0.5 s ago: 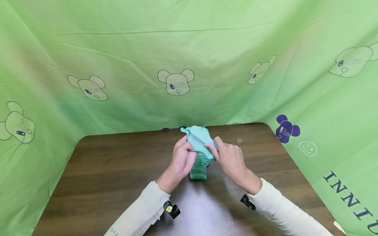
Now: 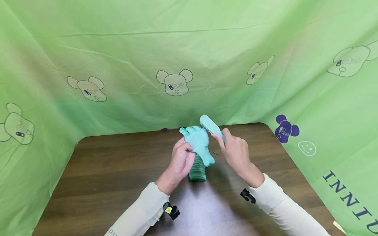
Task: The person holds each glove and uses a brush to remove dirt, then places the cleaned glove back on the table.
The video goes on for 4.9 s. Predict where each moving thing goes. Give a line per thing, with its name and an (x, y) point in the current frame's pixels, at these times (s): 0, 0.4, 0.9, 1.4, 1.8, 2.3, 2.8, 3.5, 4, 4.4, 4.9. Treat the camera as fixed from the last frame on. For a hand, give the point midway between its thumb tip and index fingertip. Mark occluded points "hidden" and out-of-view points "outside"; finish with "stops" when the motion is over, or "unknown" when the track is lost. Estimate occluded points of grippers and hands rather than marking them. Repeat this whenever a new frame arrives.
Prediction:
light blue scrub brush: (214, 128) (204, 140) (217, 129) (208, 138) (218, 130) (210, 138) (217, 130) (211, 133) (203, 144) (207, 136) (202, 142)
right hand: (223, 141) (215, 149) (225, 140) (218, 148) (226, 141) (220, 149) (226, 142) (222, 145) (214, 154) (219, 146) (217, 151)

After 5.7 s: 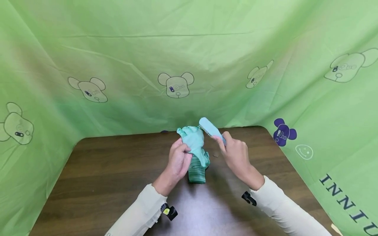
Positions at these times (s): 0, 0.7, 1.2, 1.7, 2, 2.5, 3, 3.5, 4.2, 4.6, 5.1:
green knit glove: (194, 142) (198, 143) (196, 140) (199, 144) (195, 143) (198, 145) (196, 149) (196, 152) (201, 147) (202, 146) (206, 150)
light blue scrub brush: (213, 131) (213, 134) (200, 143) (212, 133) (204, 142) (207, 137) (211, 133) (193, 137) (218, 123) (223, 126) (225, 128)
right hand: (222, 144) (225, 143) (212, 154) (224, 143) (217, 151) (219, 147) (215, 146) (200, 152) (214, 140) (218, 141) (226, 139)

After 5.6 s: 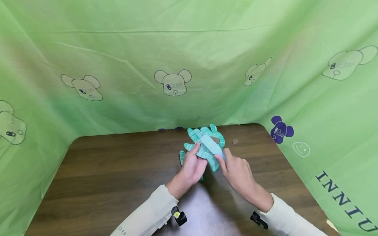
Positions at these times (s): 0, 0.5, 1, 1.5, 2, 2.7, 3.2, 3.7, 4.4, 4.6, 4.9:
light blue scrub brush: (214, 148) (225, 143) (217, 146) (215, 142) (221, 137) (216, 139) (206, 146) (222, 134) (214, 139) (220, 133) (206, 146)
left hand: (206, 140) (211, 141) (210, 145) (207, 145) stops
right hand: (225, 159) (234, 152) (228, 154) (225, 152) (228, 149) (226, 148) (218, 154) (230, 143) (224, 147) (230, 144) (220, 153)

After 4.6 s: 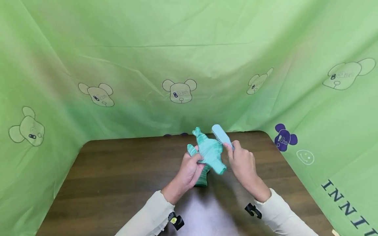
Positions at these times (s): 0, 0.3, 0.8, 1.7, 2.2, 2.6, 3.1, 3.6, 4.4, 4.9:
light blue scrub brush: (223, 138) (209, 150) (221, 141) (219, 142) (210, 149) (218, 141) (208, 150) (219, 140) (217, 141) (208, 150)
right hand: (232, 148) (223, 157) (231, 150) (230, 151) (221, 158) (229, 151) (220, 159) (229, 150) (227, 151) (222, 156)

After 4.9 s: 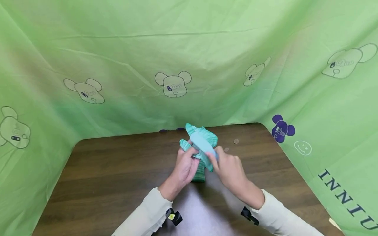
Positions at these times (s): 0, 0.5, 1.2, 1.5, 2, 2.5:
green knit glove: (201, 145) (202, 146) (200, 149) (199, 148) (171, 159) (170, 168)
light blue scrub brush: (205, 146) (214, 135) (210, 140) (216, 137) (238, 143) (240, 157)
left hand: (203, 144) (202, 145) (201, 145) (197, 147) (168, 153) (164, 161)
right hand: (219, 152) (226, 146) (221, 151) (227, 147) (247, 153) (248, 166)

